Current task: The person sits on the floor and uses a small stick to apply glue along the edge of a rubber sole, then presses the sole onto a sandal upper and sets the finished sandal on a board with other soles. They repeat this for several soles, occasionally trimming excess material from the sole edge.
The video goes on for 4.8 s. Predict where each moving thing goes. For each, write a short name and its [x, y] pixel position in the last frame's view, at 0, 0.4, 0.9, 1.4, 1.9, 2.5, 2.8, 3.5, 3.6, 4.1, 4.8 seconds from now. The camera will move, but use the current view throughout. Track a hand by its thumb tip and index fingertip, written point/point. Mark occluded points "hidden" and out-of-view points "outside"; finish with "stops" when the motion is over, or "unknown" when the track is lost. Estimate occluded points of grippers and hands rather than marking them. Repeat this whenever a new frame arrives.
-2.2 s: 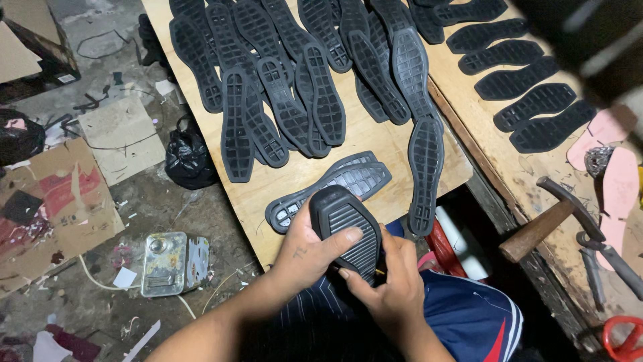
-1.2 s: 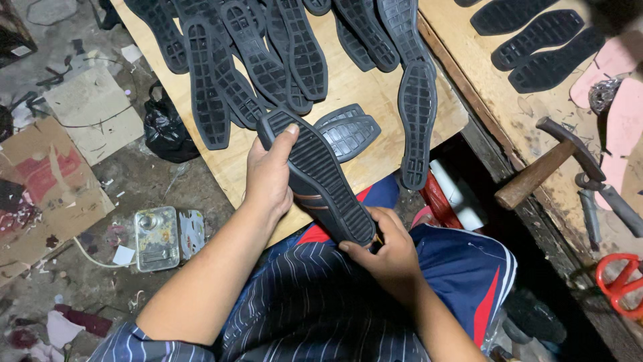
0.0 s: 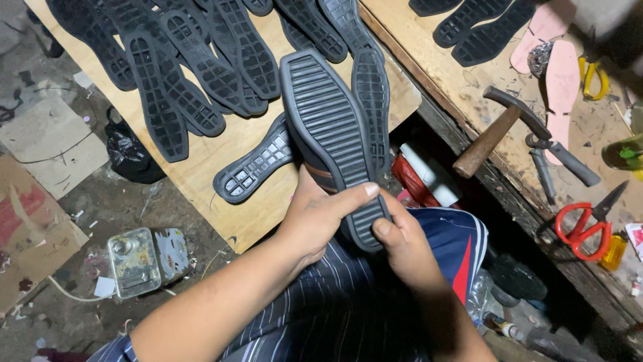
black shoe with ribbed rubber sole: [334, 149] [326, 140] [328, 147] [319, 154] [321, 172] [320, 174] [317, 171] [328, 147] [326, 147] [325, 145] [314, 129]
small thin yellow stick: hidden hidden hidden hidden [394, 222] [372, 227] [371, 225] [414, 213] [410, 217] [402, 224] [376, 232]
left hand: [370, 187]/[349, 152] [367, 165]/[347, 150] [363, 169]/[347, 159] [341, 168]/[348, 158] [356, 219]/[351, 175] [357, 229]/[350, 181] [356, 224]/[348, 177] [352, 160]/[351, 158] [351, 157]/[351, 157] [350, 155]/[350, 155] [352, 151]/[325, 138]
right hand: [375, 227]/[367, 192] [366, 229]/[392, 184] [366, 235]/[390, 190] [362, 254]/[382, 210] [403, 261]/[408, 232] [384, 260]/[384, 243] [381, 257]/[382, 242] [400, 212]/[397, 209] [397, 215]/[395, 212] [389, 224]/[392, 218] [362, 236]/[367, 224]

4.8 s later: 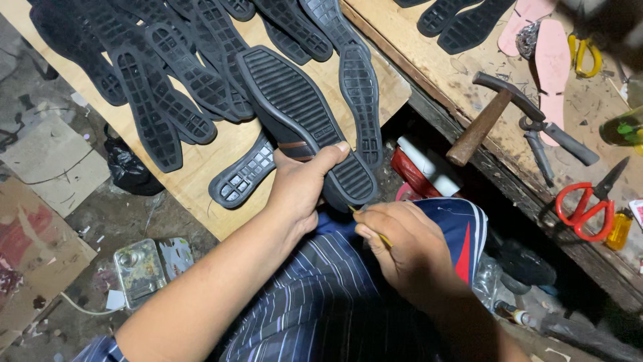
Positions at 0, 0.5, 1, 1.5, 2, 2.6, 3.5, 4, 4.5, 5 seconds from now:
black shoe with ribbed rubber sole: [304, 129] [315, 134] [318, 134] [327, 139] [341, 152] [344, 184] [319, 196] [330, 197] [348, 195] [349, 196]
small thin yellow stick: [372, 227] [354, 219] [368, 197] [351, 204] [345, 180] [381, 190] [362, 228] [377, 221] [396, 210] [390, 203]
left hand: [343, 148]/[317, 137] [355, 163]/[319, 147] [349, 171]/[315, 143] [351, 180]/[310, 145] [355, 191]/[321, 155] [345, 233]/[328, 165] [339, 174]/[316, 151] [352, 175]/[328, 155] [373, 192]/[349, 168] [370, 194]/[345, 166]
right hand: [359, 232]/[362, 219] [344, 221]/[340, 202] [359, 202]/[357, 185] [345, 204]/[340, 191] [344, 196]/[343, 182] [353, 198]/[354, 170] [332, 217]/[351, 185] [358, 215]/[367, 185] [398, 215]/[398, 199] [389, 207]/[390, 194]

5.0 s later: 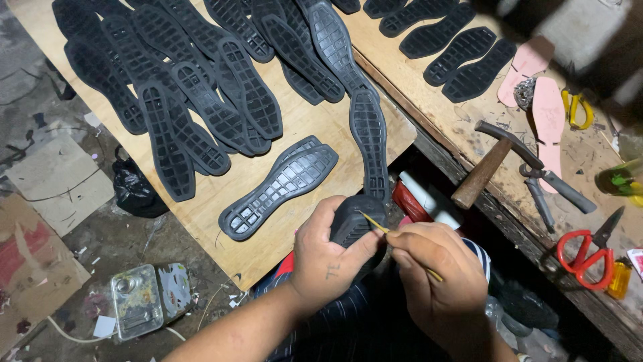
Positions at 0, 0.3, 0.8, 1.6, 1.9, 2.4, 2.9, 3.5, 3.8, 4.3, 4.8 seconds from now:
black shoe with ribbed rubber sole: [357, 234] [354, 235] [337, 239] [303, 230] [294, 225] [297, 225] [301, 225] [295, 224] [295, 224] [292, 220] [301, 220]
small thin yellow stick: [400, 245] [406, 244] [372, 226] [337, 237] [336, 233] [347, 234] [344, 237] [338, 228] [335, 223] [330, 238] [385, 254]
left hand: [378, 234]/[354, 204] [377, 230]/[355, 205] [358, 225]/[338, 204] [299, 194]/[286, 182] [277, 180]/[272, 176] [288, 185]/[279, 180] [320, 248]/[305, 206] [318, 240]/[312, 216] [317, 239]/[312, 214] [314, 232]/[304, 208] [324, 238]/[315, 206]
right hand: [398, 249]/[400, 237] [402, 248]/[406, 237] [381, 257]/[385, 242] [343, 273]/[339, 254] [342, 268]/[339, 249] [337, 241]/[340, 222] [320, 245]/[325, 219] [358, 243]/[352, 223] [344, 252]/[341, 234] [332, 269]/[329, 253] [371, 246]/[365, 237]

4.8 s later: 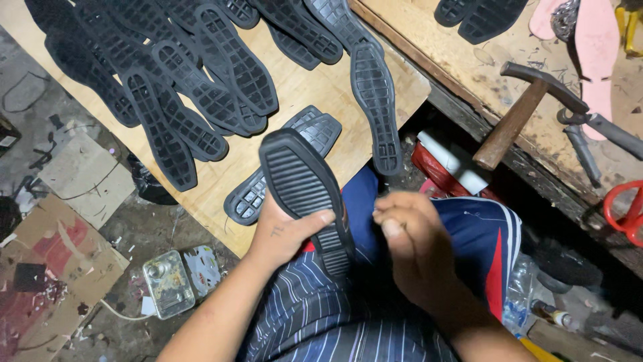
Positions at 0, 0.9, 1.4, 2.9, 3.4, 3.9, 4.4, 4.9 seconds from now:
black shoe with ribbed rubber sole: [307, 199] [398, 248] [413, 226] [401, 245] [402, 246] [402, 246] [401, 248] [391, 250]
small thin yellow stick: [400, 227] [499, 246] hidden [495, 263] [437, 253] [425, 251] [472, 264] [478, 266]
left hand: [333, 216]/[321, 182] [389, 273]/[419, 230] [372, 236]/[379, 199] [415, 263]/[396, 213] [413, 264]/[394, 216] [412, 265]/[394, 217] [410, 265]/[392, 217] [412, 272]/[414, 226]
right hand: [382, 222]/[376, 212] [470, 250]/[471, 220] [474, 232]/[468, 240] [474, 259]/[475, 239] [444, 274]/[442, 260] [439, 264]/[433, 257] [487, 269]/[482, 256] [444, 270]/[457, 242]

